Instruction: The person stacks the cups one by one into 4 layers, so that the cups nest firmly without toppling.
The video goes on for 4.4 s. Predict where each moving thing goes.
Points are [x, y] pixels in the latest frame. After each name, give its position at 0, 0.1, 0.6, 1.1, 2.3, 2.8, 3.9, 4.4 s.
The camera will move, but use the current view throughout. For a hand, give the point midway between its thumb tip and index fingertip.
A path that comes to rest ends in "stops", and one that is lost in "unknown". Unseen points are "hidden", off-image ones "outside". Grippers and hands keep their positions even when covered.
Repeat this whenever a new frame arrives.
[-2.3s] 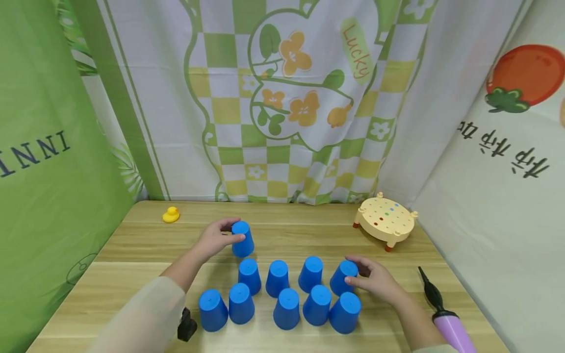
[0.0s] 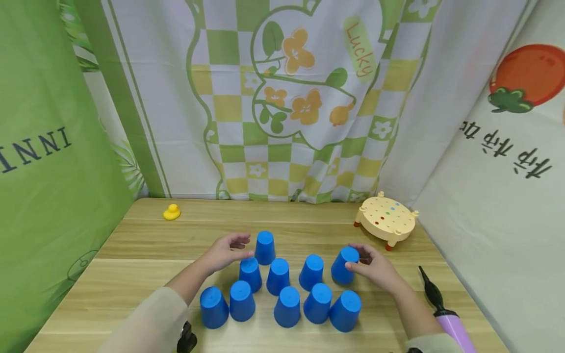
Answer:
blue plastic cup: [344, 266] [345, 262] [336, 244] [311, 236] [287, 247] stops
blue plastic cup: [250, 274] [250, 274] [251, 274] [250, 273] [249, 273] [249, 273] [241, 260] [239, 250]
left hand: [257, 242] [257, 246] [259, 259] [258, 260] [257, 260] [256, 261] [248, 245] [246, 236]
right hand: [350, 252] [350, 247] [342, 231] [316, 223] [290, 237] [289, 238] [304, 239] [312, 250]

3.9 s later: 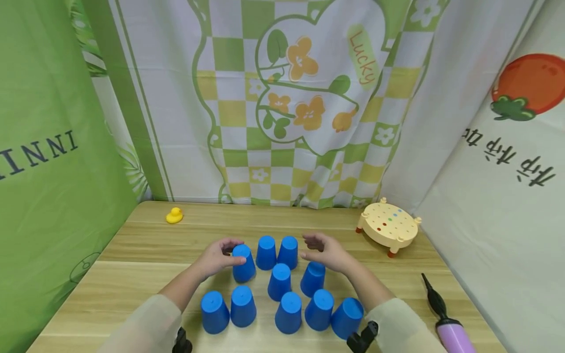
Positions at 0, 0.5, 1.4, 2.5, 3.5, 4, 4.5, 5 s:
blue plastic cup: [313, 277] [313, 277] [313, 277] [312, 270] [312, 255] stops
left hand: [250, 249] [248, 240] [250, 240] [251, 240] [226, 257] [219, 274] [217, 285] [218, 294]
right hand: [306, 244] [314, 255] [318, 265] [318, 258] [317, 244] stops

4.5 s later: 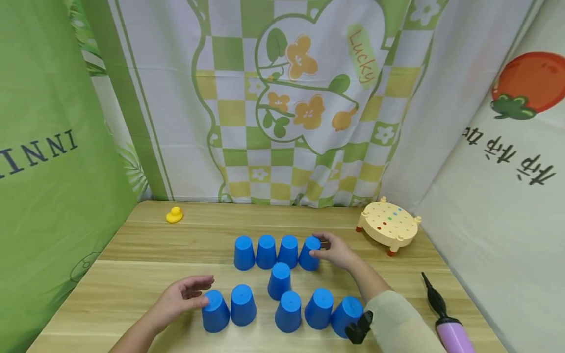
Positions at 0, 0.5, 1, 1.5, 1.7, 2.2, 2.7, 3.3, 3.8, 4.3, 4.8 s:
blue plastic cup: [215, 311] [215, 311] [212, 301] [217, 256] [227, 244] [246, 229] [253, 228] stops
blue plastic cup: [347, 316] [347, 316] [347, 316] [347, 316] [347, 316] [347, 316] [347, 317] [347, 317] [350, 300] [342, 273] [328, 250]
left hand: [217, 284] [218, 293] [214, 286] [218, 243] [229, 231] [248, 217] [256, 216] [260, 217] [255, 218] [243, 231] [242, 252]
right hand: [315, 242] [316, 240] [330, 241] [341, 258] [342, 267] [345, 282] [347, 292] [350, 303] [355, 285] [349, 258] [333, 236]

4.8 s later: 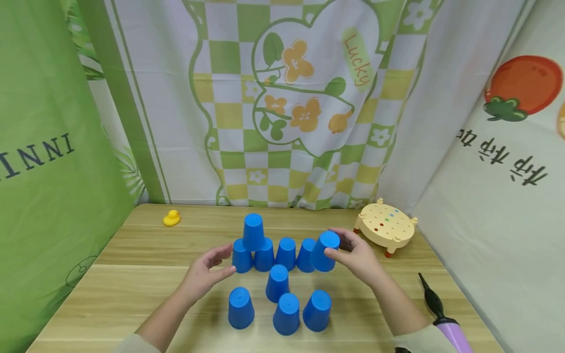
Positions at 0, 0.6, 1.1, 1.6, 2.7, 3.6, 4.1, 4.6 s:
blue plastic cup: [325, 251] [306, 236] [290, 230] [279, 232] stops
blue plastic cup: [317, 310] [317, 310] [317, 310] [317, 310] [317, 310] [317, 310] [317, 310] [322, 289]
left hand: [239, 254] [245, 280] [246, 288] stops
right hand: [330, 238] [309, 224] [293, 218] [282, 220] [300, 223] [322, 289] [322, 295] [328, 274]

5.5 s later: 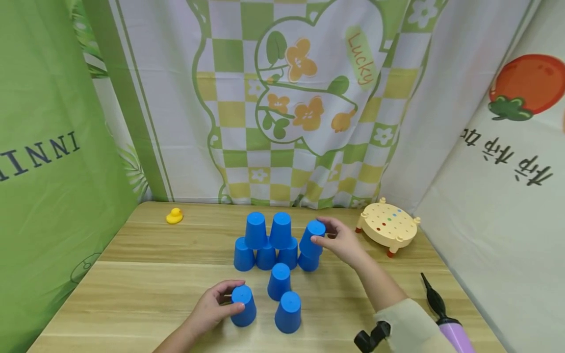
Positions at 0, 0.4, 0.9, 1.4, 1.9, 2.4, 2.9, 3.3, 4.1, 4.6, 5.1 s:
blue plastic cup: [244, 306] [243, 306] [243, 306] [243, 306] [243, 288] [249, 252] [257, 218] [263, 205] [268, 203] stops
blue plastic cup: [288, 312] [288, 312] [288, 312] [288, 312] [288, 312] [288, 312] [288, 312] [288, 313] [288, 312] [291, 309] [302, 292]
left hand: [250, 289] [250, 289] [250, 289] [249, 289] [248, 271] [252, 237] [261, 203] [268, 189] [273, 187] [266, 190] [252, 203]
right hand: [317, 226] [311, 222] [309, 219] [319, 220] [319, 240] [303, 272] [296, 292] [292, 296] [290, 297] [294, 294] [306, 279]

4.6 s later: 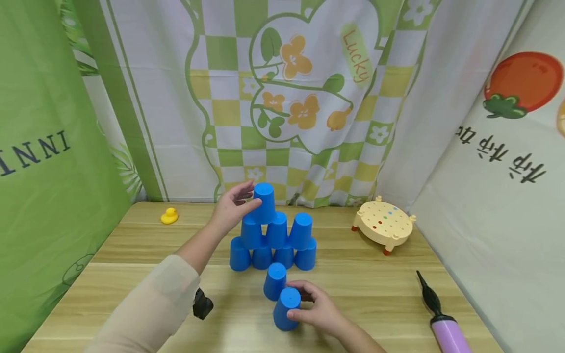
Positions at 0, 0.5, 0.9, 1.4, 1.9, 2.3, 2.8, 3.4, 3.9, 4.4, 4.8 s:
blue plastic cup: [287, 309] [298, 292] [306, 274] [314, 242] [313, 217] [306, 210] [303, 205] [297, 204] stops
blue plastic cup: [275, 280] [275, 280] [275, 280] [275, 280] [275, 280] [275, 280] [276, 282] [269, 286] [258, 284] [248, 275] [243, 252]
left hand: [261, 190] [247, 202] [243, 220] [251, 239] [264, 261] [271, 268] [280, 271] [273, 274] [263, 273] [251, 264] [243, 243]
right hand: [290, 293] [302, 278] [311, 260] [321, 230] [319, 204] [311, 196] [307, 191] [300, 191] stops

